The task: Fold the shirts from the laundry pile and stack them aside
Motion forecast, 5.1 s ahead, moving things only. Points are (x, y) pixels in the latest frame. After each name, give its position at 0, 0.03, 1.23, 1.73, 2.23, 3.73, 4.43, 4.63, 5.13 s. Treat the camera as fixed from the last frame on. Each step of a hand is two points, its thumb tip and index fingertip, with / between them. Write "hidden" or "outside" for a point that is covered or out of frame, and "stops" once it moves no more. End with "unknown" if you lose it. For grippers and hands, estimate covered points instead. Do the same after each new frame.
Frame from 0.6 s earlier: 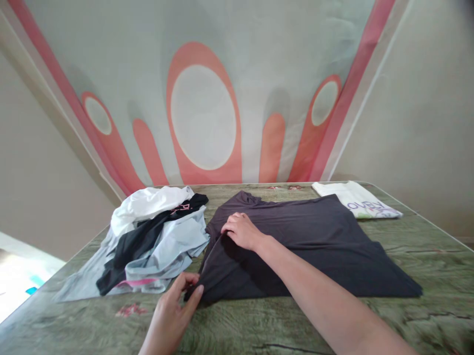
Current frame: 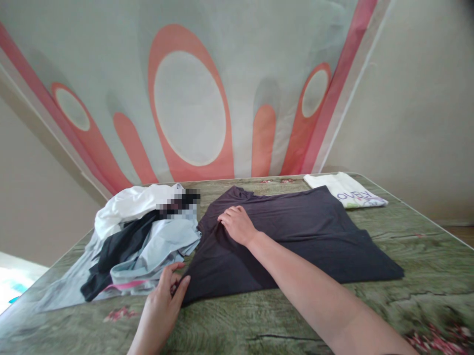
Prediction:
dark gray T-shirt: (281, 242) (282, 241) (279, 241) (273, 243) (273, 243) (266, 243) (270, 242) stops
left hand: (188, 278)/(184, 268) (188, 277)/(185, 268) (219, 271)/(224, 272) unknown
right hand: (223, 220)/(220, 222) (224, 219)/(220, 220) (301, 258)/(291, 257) (378, 265)/(365, 259) (302, 276)/(284, 255) (369, 234)/(367, 238) (374, 236)/(366, 233) (360, 240)/(348, 235) (347, 245)/(335, 231)

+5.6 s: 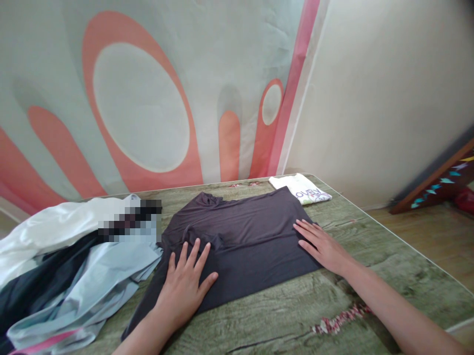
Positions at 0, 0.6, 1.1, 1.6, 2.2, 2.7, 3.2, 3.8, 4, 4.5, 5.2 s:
left hand: (214, 273)/(210, 245) (214, 273)/(211, 246) (210, 275)/(208, 247) (263, 292)/(271, 265) unknown
right hand: (302, 243)/(293, 226) (303, 242)/(293, 227) (303, 242)/(294, 227) (246, 224)/(236, 220) (246, 223)/(236, 214) (250, 232)/(240, 221) (267, 218)/(260, 218) (272, 216)/(264, 212) (270, 217)/(263, 210) (268, 219)/(261, 214) (271, 217)/(265, 213)

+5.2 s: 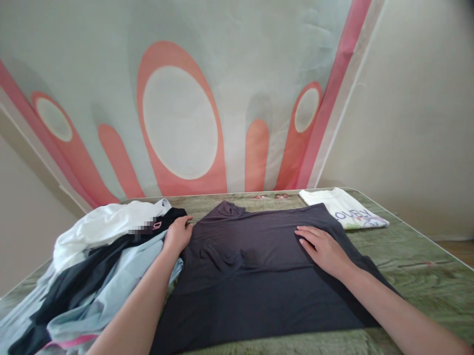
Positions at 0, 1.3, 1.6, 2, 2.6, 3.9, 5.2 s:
left hand: (190, 224)/(193, 218) (225, 208)/(228, 201) (226, 204)/(225, 203) (223, 200)/(217, 198) (213, 206)/(212, 208) (219, 208)/(223, 201) (218, 207)/(225, 196)
right hand: (304, 240)/(296, 233) (303, 240)/(295, 233) (303, 240)/(295, 233) (303, 241)/(295, 234) (237, 207)/(242, 208) (239, 210)/(244, 208) (248, 207)/(240, 201)

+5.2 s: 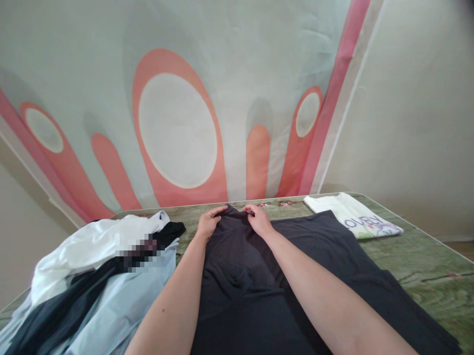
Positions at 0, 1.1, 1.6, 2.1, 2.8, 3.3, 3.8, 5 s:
left hand: (220, 218)/(227, 207) (224, 212)/(222, 205) (232, 211)/(230, 205) (232, 212)/(232, 207) (224, 208)/(224, 205) (219, 206)/(218, 203) (217, 205)/(216, 202) (222, 206)/(223, 207)
right hand: (252, 217)/(243, 211) (237, 222)/(233, 216) (232, 219)/(233, 217) (237, 214)/(234, 211) (247, 220)/(243, 214) (244, 220)/(244, 218) (243, 219)/(246, 221) (250, 216)/(249, 214)

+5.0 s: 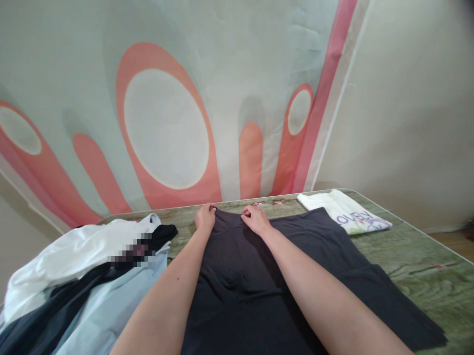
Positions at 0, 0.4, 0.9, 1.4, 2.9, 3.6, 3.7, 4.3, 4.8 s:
dark gray T-shirt: (265, 279) (263, 279) (265, 282) (269, 283) (274, 288) stops
folded white printed shirt: (345, 211) (345, 211) (345, 211) (345, 211) (336, 206) (358, 209) stops
left hand: (216, 207)/(217, 207) (221, 213)/(225, 211) (229, 222)/(228, 211) (240, 241)/(238, 225) unknown
right hand: (244, 216)/(243, 213) (245, 216)/(243, 213) (242, 217)/(238, 218) (246, 215)/(242, 216) (353, 200)/(356, 199) (318, 252)/(311, 234) (330, 248)/(326, 231) (288, 260)/(279, 238) (305, 245)/(298, 228)

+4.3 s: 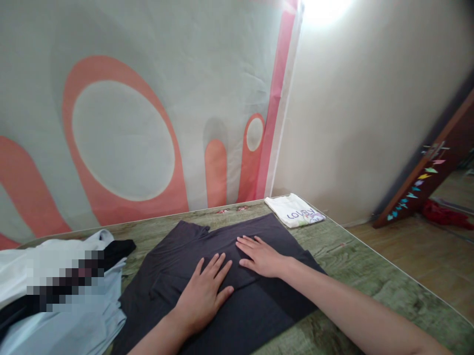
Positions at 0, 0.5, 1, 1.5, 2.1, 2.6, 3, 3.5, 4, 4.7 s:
dark gray T-shirt: (233, 282) (233, 282) (233, 282) (233, 282) (233, 282) (234, 286) (227, 288) (227, 288) (227, 288) (222, 283)
left hand: (231, 286)/(234, 261) (221, 278)/(221, 255) (210, 270)/(212, 253) (208, 269)/(210, 254) (227, 306)/(240, 281) (232, 316)/(242, 279) (240, 333)/(251, 293) unknown
right hand: (244, 257)/(238, 240) (259, 243)/(255, 230) (270, 238)/(268, 227) (274, 260)/(264, 248) (281, 289)/(267, 274) (291, 263)/(282, 257) (273, 257)/(267, 243) (265, 225)/(261, 219) (264, 226)/(261, 219) (268, 220)/(262, 216)

